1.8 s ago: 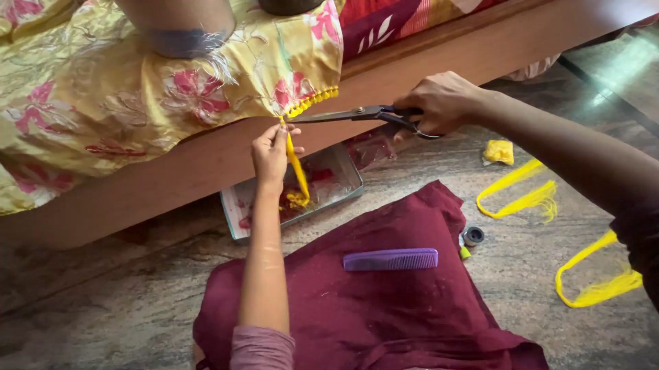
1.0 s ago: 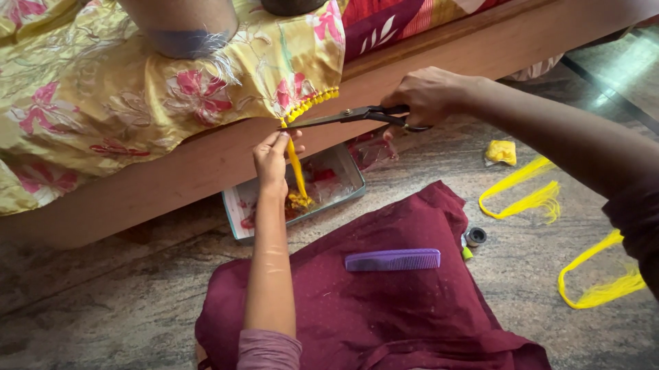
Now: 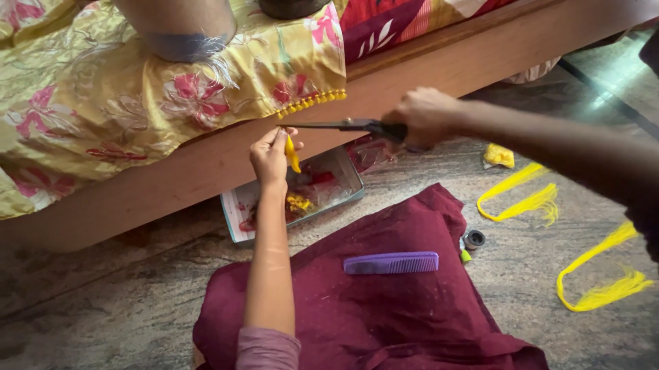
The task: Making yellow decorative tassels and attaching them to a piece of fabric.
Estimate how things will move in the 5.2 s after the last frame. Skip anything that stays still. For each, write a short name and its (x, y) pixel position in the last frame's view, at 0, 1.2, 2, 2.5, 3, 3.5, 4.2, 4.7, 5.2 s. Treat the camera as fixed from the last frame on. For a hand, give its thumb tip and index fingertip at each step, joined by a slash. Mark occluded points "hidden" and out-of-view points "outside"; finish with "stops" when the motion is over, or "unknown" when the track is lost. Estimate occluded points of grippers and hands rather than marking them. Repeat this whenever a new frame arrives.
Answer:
black-handled scissors: (362, 125) (415, 332) stops
yellow thread bundle on a needle: (292, 154) (292, 175) (315, 190) (383, 221) (350, 215) stops
left hand: (282, 130)/(292, 129) (279, 149)/(287, 147) (288, 167)/(296, 167) (270, 163)/(264, 168) (272, 117)/(274, 111) (280, 115)/(281, 116) (283, 114)/(283, 113) (267, 108)/(277, 103) (278, 111)/(283, 112)
right hand: (387, 153)/(398, 138) (332, 211)/(332, 213) (360, 221)/(356, 221) (439, 238)/(436, 222) (332, 189)/(342, 178) (298, 134)/(295, 132) (291, 109)/(296, 98) (307, 110)/(306, 101) (305, 103)/(304, 97)

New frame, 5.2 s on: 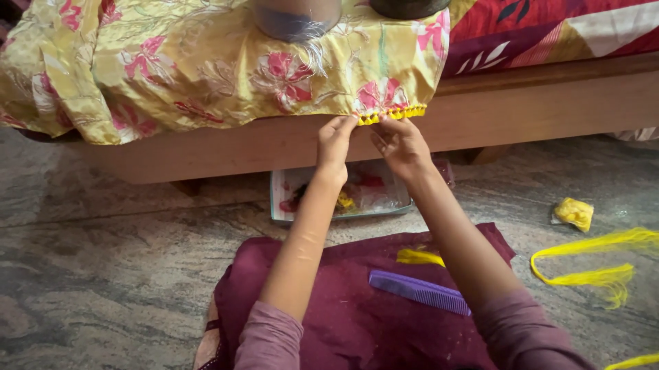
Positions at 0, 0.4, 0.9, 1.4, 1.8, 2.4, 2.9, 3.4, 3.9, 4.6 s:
yellow thread bundle on a needle: (421, 257) (421, 257) (421, 257) (421, 257) (421, 257) (421, 257) (459, 259) (455, 262) (458, 264) (447, 262)
left hand: (354, 117)/(358, 120) (362, 118)/(361, 121) (352, 113)/(354, 115) (346, 102)/(361, 102) (378, 116)/(379, 114) (372, 115)/(373, 111) (360, 112)/(359, 116) (362, 115)/(362, 118) (350, 110)/(361, 102) (400, 113)/(404, 111)
right hand: (384, 117)/(384, 109) (374, 123)/(378, 114) (389, 113)/(385, 107) (388, 123)/(394, 119) (434, 212)/(437, 209) (477, 280)/(474, 270) (482, 281)/(485, 280) (482, 283)/(485, 283) (484, 285)/(489, 287) (478, 292)/(484, 293)

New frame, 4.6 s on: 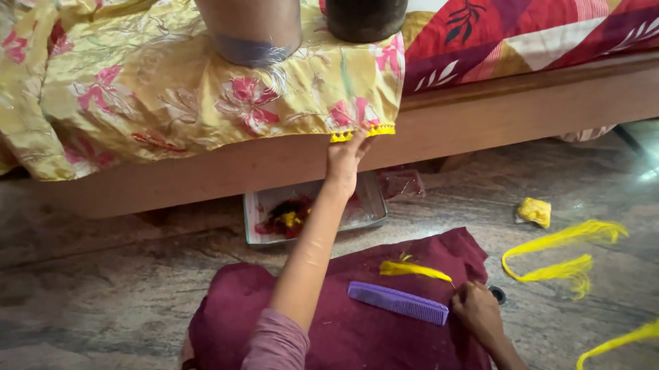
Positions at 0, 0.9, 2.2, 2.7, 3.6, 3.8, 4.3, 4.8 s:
yellow thread bundle on a needle: (415, 269) (340, 209) (325, 193) (322, 194) (327, 195) (323, 199) stops
left hand: (365, 129)/(369, 126) (314, 140)/(313, 144) (316, 141)/(318, 150) (316, 140)/(318, 150) (298, 128)/(323, 133) (306, 130)/(316, 133) (316, 137)/(320, 143) (306, 132)/(316, 133)
right hand: (456, 294)/(462, 294) (363, 180)/(367, 179) (327, 157)/(323, 154) (328, 156)/(324, 154) (328, 155)/(324, 151) (327, 157)/(323, 152) stops

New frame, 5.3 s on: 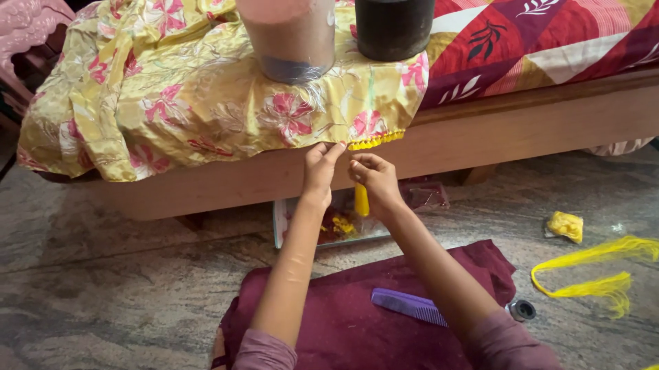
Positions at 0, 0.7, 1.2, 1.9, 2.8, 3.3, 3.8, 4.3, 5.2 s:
yellow thread bundle on a needle: (361, 198) (367, 190) (361, 190) (356, 196) (366, 196) (364, 197) (355, 199) (352, 201) (350, 180)
right hand: (352, 162)/(351, 160) (354, 160)/(354, 155) (352, 159)/(350, 156) (352, 157)/(349, 154) (355, 161)/(353, 156) (353, 162)/(351, 158) (351, 160)/(349, 159) (349, 162)/(346, 161) (361, 129)/(363, 127)

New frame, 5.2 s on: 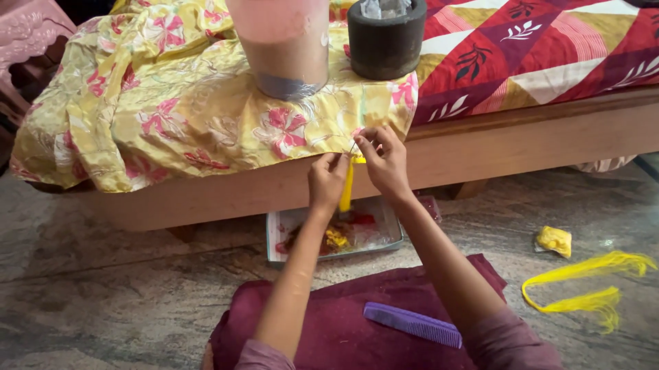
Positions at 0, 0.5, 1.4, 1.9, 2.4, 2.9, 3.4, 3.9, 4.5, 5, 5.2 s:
yellow thread bundle on a needle: (347, 188) (355, 190) (347, 191) (347, 159) (354, 126) (356, 124) (354, 196) (342, 197) (342, 199) (344, 199) (342, 204)
left hand: (346, 154)/(348, 157) (347, 153)/(347, 145) (335, 159)/(349, 153) (336, 165)/(351, 163) (339, 165)/(353, 165) (345, 168)/(345, 157) (343, 170)/(331, 169) (340, 171)/(330, 173) (336, 174)/(335, 171) (345, 165)/(351, 171) (347, 167)/(351, 174)
right hand: (358, 138)/(359, 136) (355, 140)/(356, 138) (348, 134)/(343, 132) (362, 83)/(358, 86) (377, 53)/(370, 57) (388, 56)/(381, 56) (372, 218)/(365, 221) (346, 224)/(342, 222) (350, 166)/(345, 173) (350, 175)/(340, 177) (351, 177)/(341, 183)

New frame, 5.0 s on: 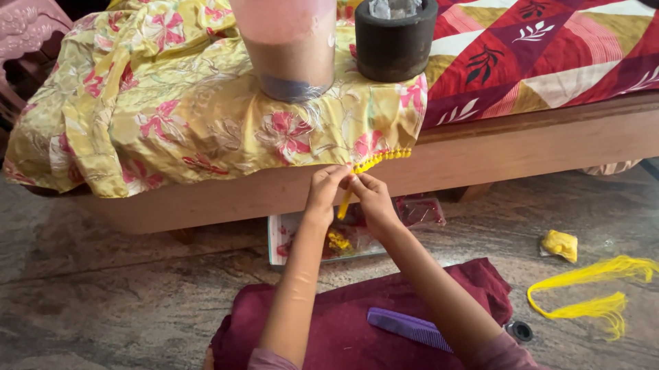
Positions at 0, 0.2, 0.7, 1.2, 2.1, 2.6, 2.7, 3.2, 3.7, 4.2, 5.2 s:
yellow thread bundle on a needle: (345, 200) (343, 205) (352, 199) (357, 197) (353, 200) (353, 190) (353, 191) (350, 197) (344, 203) (353, 210) (365, 210)
purple comb: (415, 330) (415, 330) (415, 330) (408, 264) (408, 187) (417, 213) (417, 206) (412, 211) (421, 348) (416, 355) (416, 355)
left hand: (346, 166)/(352, 173) (348, 168)/(352, 175) (348, 173)/(353, 174) (349, 171)/(358, 175) (347, 168)/(352, 169) (348, 167)/(351, 169) (349, 168)/(354, 168) (346, 166)/(349, 170) (348, 179)/(355, 180) (352, 189)/(356, 189) (342, 174)/(353, 176)
right hand: (351, 176)/(341, 178) (352, 179)/(342, 185) (393, 255)/(390, 252) (409, 263)/(404, 257) (405, 188)/(389, 180) (401, 193)/(396, 185) (398, 187)/(387, 183) (397, 197)/(387, 195) (419, 325)/(414, 331) (356, 175)/(350, 181) (383, 199)/(355, 210)

